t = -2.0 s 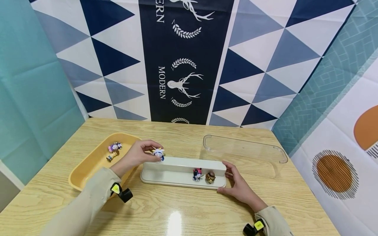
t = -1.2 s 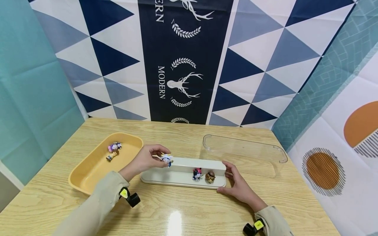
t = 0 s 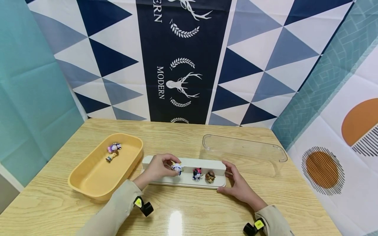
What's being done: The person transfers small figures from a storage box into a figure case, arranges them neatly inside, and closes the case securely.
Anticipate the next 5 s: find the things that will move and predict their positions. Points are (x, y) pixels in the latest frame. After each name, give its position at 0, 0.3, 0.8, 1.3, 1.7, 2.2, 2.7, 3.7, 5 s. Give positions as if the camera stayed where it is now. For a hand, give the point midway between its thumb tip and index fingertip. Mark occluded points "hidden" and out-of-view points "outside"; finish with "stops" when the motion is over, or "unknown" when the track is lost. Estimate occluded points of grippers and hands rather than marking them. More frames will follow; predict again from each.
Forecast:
white and blue figurine: (177, 168) (179, 170) (183, 173) stops
left hand: (185, 169) (188, 172) (190, 174) (191, 175) (192, 175) (193, 173) (193, 173) (184, 167) (151, 147)

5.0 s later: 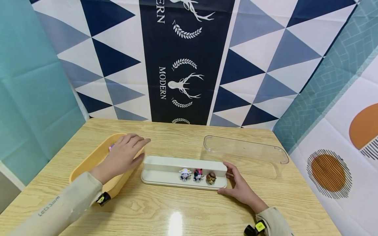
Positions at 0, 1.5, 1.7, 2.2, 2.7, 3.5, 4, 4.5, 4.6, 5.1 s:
brown-haired figurine in a yellow top: hidden hidden hidden hidden hidden hidden (118, 144) (119, 145) (120, 144) (126, 143)
left hand: (152, 147) (126, 143) (126, 146) (123, 150) (122, 148) (121, 147) (125, 145) (127, 142) (127, 141) (132, 140)

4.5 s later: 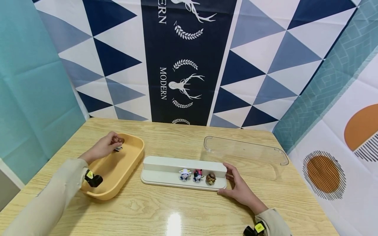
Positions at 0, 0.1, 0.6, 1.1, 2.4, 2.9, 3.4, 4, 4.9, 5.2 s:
brown-haired figurine in a yellow top: (119, 144) (120, 144) (126, 142) (136, 145) (154, 158) (160, 162) (165, 166) (169, 170) (173, 174) (173, 173)
left hand: (127, 142) (127, 141) (132, 140) (142, 143) (160, 154) (165, 159) (170, 164) (174, 169) (178, 174) (178, 173)

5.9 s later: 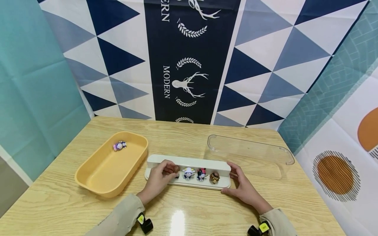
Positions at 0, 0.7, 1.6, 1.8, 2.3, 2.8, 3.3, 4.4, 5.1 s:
left hand: (183, 171) (182, 168) (171, 161) (167, 157) (154, 144) (142, 134) (133, 135) (124, 143) (126, 145)

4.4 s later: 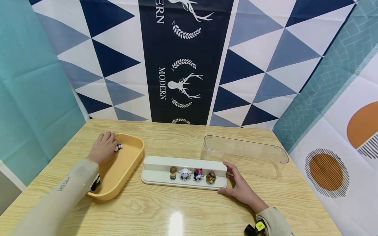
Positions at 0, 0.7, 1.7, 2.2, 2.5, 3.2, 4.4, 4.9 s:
purple-haired figurine with a pink bow: (118, 147) (118, 146) (123, 143) (128, 142) (134, 151) (135, 153) (134, 152) (132, 145)
left hand: (120, 145) (122, 147) (129, 144) (134, 141) (136, 147) (140, 151) (142, 153) (140, 147)

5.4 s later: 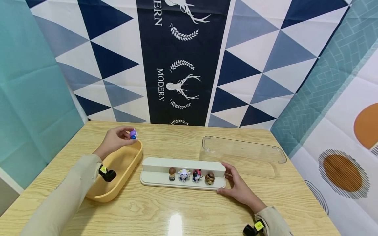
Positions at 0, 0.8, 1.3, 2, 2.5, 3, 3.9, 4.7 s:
purple-haired figurine with a pink bow: (133, 134) (143, 137) (151, 148) (155, 162) (158, 171) (159, 175) stops
left hand: (141, 136) (150, 138) (157, 150) (161, 163) (165, 172) (166, 176) stops

